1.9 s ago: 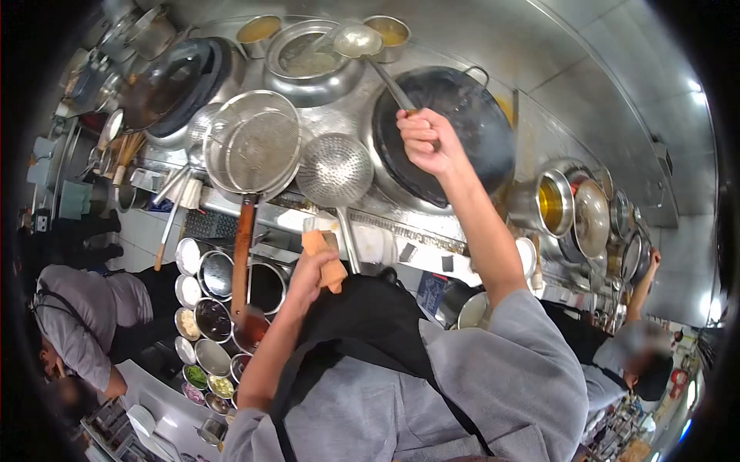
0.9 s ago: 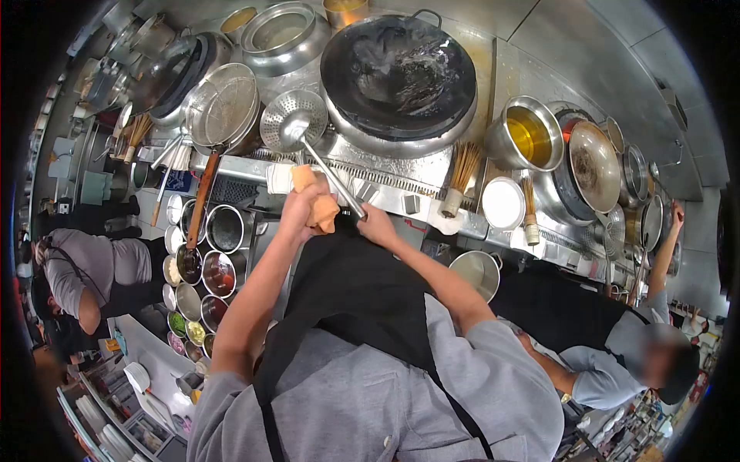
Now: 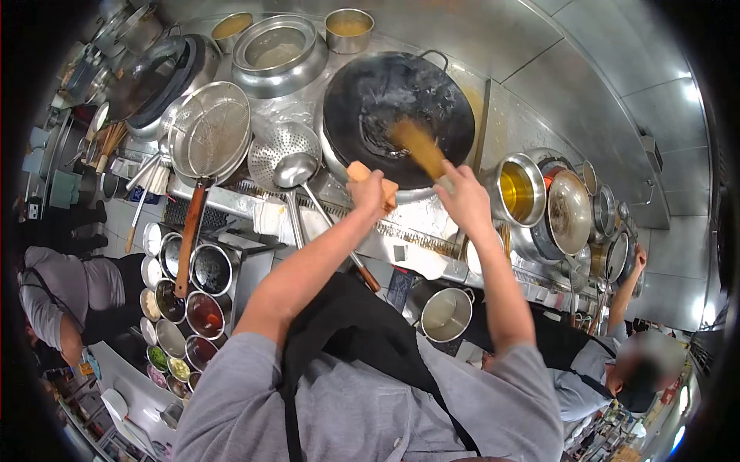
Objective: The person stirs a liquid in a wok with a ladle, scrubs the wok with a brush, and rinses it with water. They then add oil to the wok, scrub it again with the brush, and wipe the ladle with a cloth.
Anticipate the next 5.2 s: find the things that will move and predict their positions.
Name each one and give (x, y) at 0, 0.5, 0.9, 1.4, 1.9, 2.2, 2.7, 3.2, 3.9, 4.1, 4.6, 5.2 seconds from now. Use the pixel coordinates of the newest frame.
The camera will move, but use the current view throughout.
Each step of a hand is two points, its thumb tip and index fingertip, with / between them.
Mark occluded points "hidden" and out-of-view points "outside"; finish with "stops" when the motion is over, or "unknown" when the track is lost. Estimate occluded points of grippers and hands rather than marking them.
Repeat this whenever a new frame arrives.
orange cloth: (373, 184) (374, 188) (371, 187) (370, 186) (371, 189) (370, 186) (369, 186) (370, 185) (371, 186) (369, 187) (350, 188) (425, 167)
large black wok: (398, 120) (395, 115) (395, 116) (393, 116) (397, 117) (398, 118) (397, 119) (396, 116) (397, 118) (400, 121) (401, 129) (475, 132)
bamboo wok brush: (423, 152) (359, 133) (355, 130) (415, 149) (434, 148) (393, 124) (426, 134) (364, 124) (435, 140) (404, 104) (460, 193) (444, 179)
left hand: (381, 175)/(366, 180) (378, 176)/(365, 179) (376, 179)/(361, 181) (377, 176)/(365, 180) (378, 179)/(368, 179) (377, 176)/(369, 178) (379, 175)/(371, 178) (376, 175)/(365, 177) (376, 179)/(368, 183) (378, 177)/(373, 177) (364, 183)/(341, 174) (430, 185)/(410, 156)
right hand: (442, 190)/(449, 162) (370, 148)/(372, 130) (366, 153)/(371, 127) (431, 167)/(428, 152) (447, 171)/(445, 155) (403, 145)/(404, 130) (452, 158)/(448, 136) (382, 144)/(381, 127) (447, 159)/(445, 147) (411, 121)/(411, 115) (468, 223)/(473, 201) (450, 211)/(455, 188)

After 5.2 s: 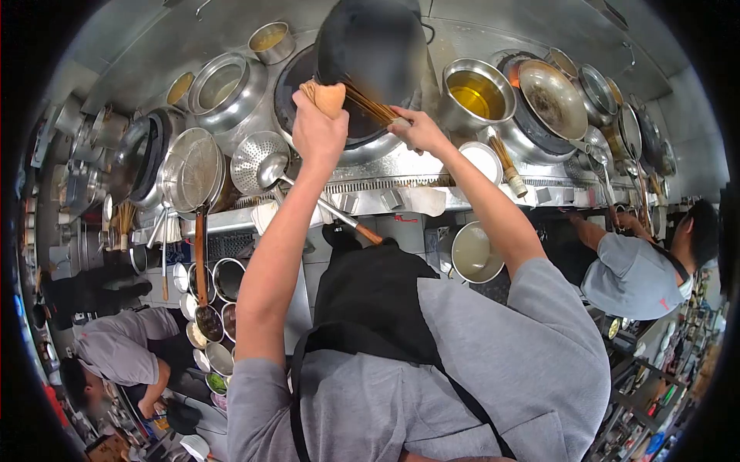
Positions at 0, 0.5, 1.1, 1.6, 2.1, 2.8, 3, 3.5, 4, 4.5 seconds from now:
orange cloth: (325, 98) (289, 152) (334, 164) (372, 213) (357, 213) (357, 213) (355, 212) (358, 216) (362, 222) (364, 222)
large black wok: (370, 52) (333, 89) stops
bamboo wok brush: (377, 107) (429, 136) (429, 159) (391, 155) (372, 156) (375, 158) (373, 157) (378, 162) (389, 170) (399, 171)
left hand: (339, 110)/(307, 97) (296, 145)/(277, 144) (338, 146)/(344, 153) (384, 213)/(390, 200) (368, 214)/(374, 200) (369, 214)/(376, 200) (369, 213)/(376, 199) (367, 220)/(371, 206) (372, 227)/(379, 214) (375, 229)/(382, 216)
right hand: (391, 129)/(391, 109) (428, 158)/(441, 145) (428, 178)/(440, 172) (405, 169)/(413, 171) (397, 158)/(397, 164) (392, 172)/(395, 173) (394, 174)/(397, 176) (389, 196)/(394, 197) (390, 213)/(389, 213) (396, 208)/(396, 210)

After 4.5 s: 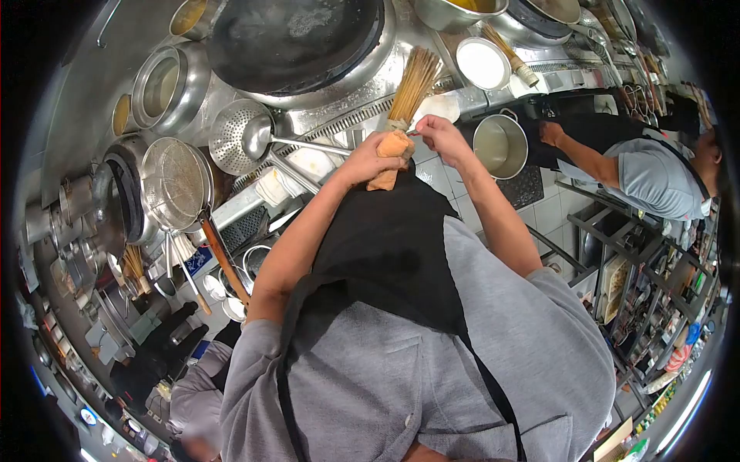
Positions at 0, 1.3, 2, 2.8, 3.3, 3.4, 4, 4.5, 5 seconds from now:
steel ladle with wooden grip: (296, 143) (296, 143) (296, 143) (296, 143) (296, 143) (296, 143) (190, 81) (167, 89) (231, 47)
orange cloth: (388, 158) (382, 160) (371, 162) (401, 157) (303, 198) (300, 202) (283, 224) (348, 290) (371, 274)
bamboo wok brush: (410, 92) (404, 95) (389, 93) (431, 61) (426, 64) stops
left hand: (404, 162)/(405, 145) (395, 164)/(398, 141) (388, 163)/(386, 142) (417, 154)/(419, 135) (301, 185)/(313, 178) (297, 190)/(307, 184) (278, 213)/(280, 204) (341, 283)/(331, 284) (363, 269)/(360, 274)
right hand: (416, 131)/(417, 133) (407, 132)/(407, 131) (438, 144)/(434, 143) (423, 91)/(427, 87) (416, 104)/(423, 90) (384, 146)/(391, 137) (233, 107)/(240, 106) (164, 87)/(165, 91) (276, 46)/(267, 53)

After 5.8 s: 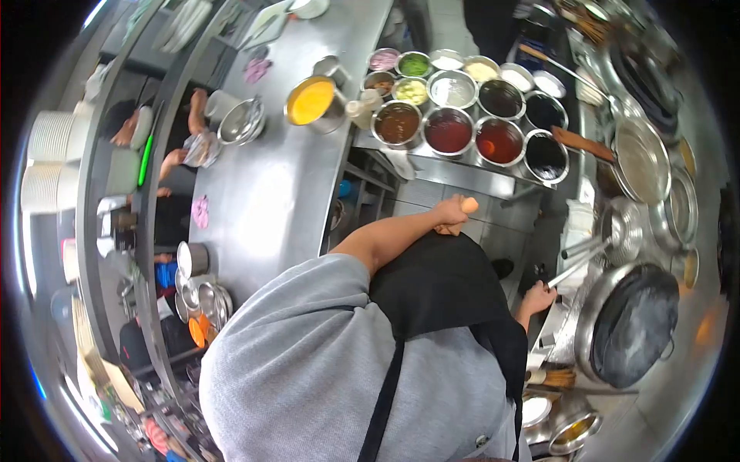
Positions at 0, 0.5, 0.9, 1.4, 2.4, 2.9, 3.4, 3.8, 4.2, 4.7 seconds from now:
steel ladle with wooden grip: (587, 258) (577, 263) (577, 263) (686, 236) (692, 336) (681, 246) (697, 232) (697, 340) (625, 428) (702, 327)
orange cloth: (458, 216) (397, 201) (404, 201) (444, 228) (487, 215) (597, 233) (590, 223) (590, 240) (591, 250) (600, 246)
left hand: (465, 219)/(456, 201) (407, 202)/(403, 189) (416, 203)/(408, 187) (455, 229)/(446, 218) (495, 217)/(495, 204) (601, 242)/(602, 228) (593, 234)/(595, 223) (591, 252)/(595, 240) (593, 260)/(596, 249) (602, 258)/(605, 241)
right hand: (543, 281)/(542, 287) (499, 330)/(501, 334) (540, 300)/(531, 296) (671, 253)/(668, 255) (677, 349)/(676, 352) (677, 251)/(675, 252) (704, 254)/(701, 261) (696, 355)/(691, 360) (602, 439)/(599, 439) (682, 350)/(680, 354)

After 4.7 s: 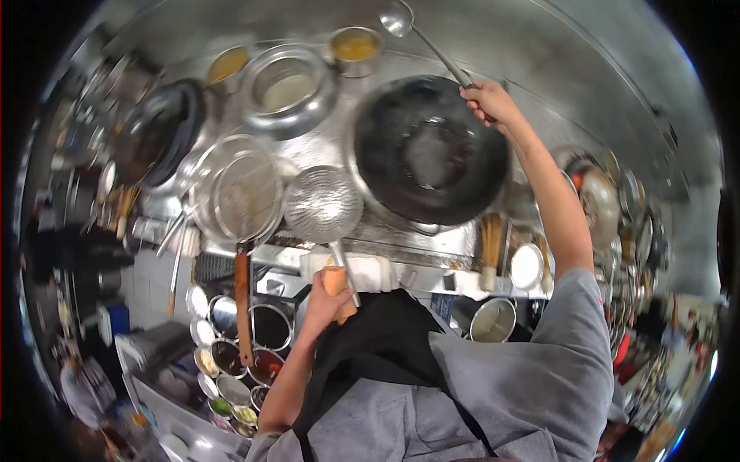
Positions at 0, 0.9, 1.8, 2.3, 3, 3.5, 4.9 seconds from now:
steel ladle with wooden grip: (424, 40) (325, 51) (571, 160) (360, 80) (316, 70) (350, 142) (300, 189)
orange cloth: (336, 291) (313, 306) (360, 304) (337, 287) (315, 262) (304, 247) (270, 237)
bamboo wok brush: (490, 249) (490, 249) (490, 249) (490, 249) (490, 249) hidden (319, 247)
perforated steel skimmer: (324, 210) (324, 210) (324, 210) (323, 194) (316, 175) (310, 164) hidden
left hand: (349, 291)/(331, 275) (317, 296)/(317, 290) (367, 296)/(365, 292) (341, 279)/(339, 270) (318, 254)/(321, 247) (298, 234)/(312, 231) (261, 221)/(283, 215)
right hand: (463, 92)/(467, 97) (362, 66)/(373, 69) (577, 173)/(581, 181) (377, 104)/(378, 104) (355, 86)/(344, 93) (368, 205)/(369, 192) (337, 248)/(329, 240)

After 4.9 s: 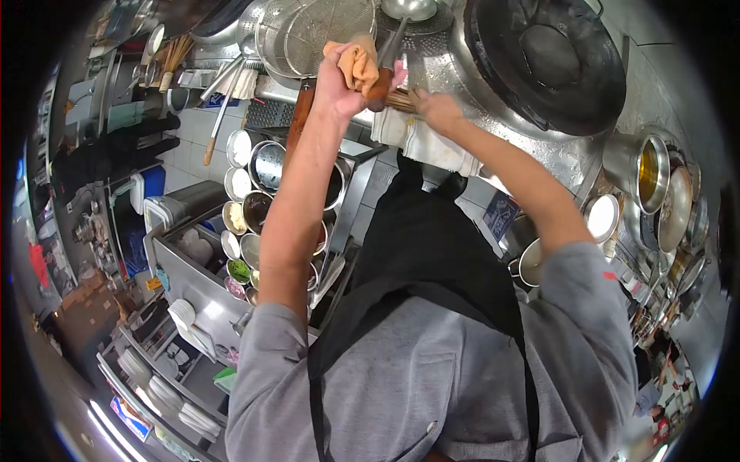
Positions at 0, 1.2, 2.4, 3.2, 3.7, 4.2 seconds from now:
steel ladle with wooden grip: (399, 32) (409, 64) (479, 120) (484, 116) (498, 122) (498, 125)
orange cloth: (354, 66) (335, 147) (383, 115) (396, 101) (420, 99) (415, 112)
bamboo wok brush: (405, 102) (548, 175) (587, 199) (584, 183) (579, 179) (597, 186)
left hand: (348, 44)/(377, 46) (349, 139)/(359, 144) (407, 130)/(393, 117) (421, 111)/(402, 105) (444, 111)/(421, 111) (444, 123)/(418, 116)
right hand: (425, 109)/(418, 98) (552, 196)/(556, 189) (577, 176)/(568, 169) (571, 160)/(564, 156) (568, 162)/(560, 153) (581, 167)/(572, 159)

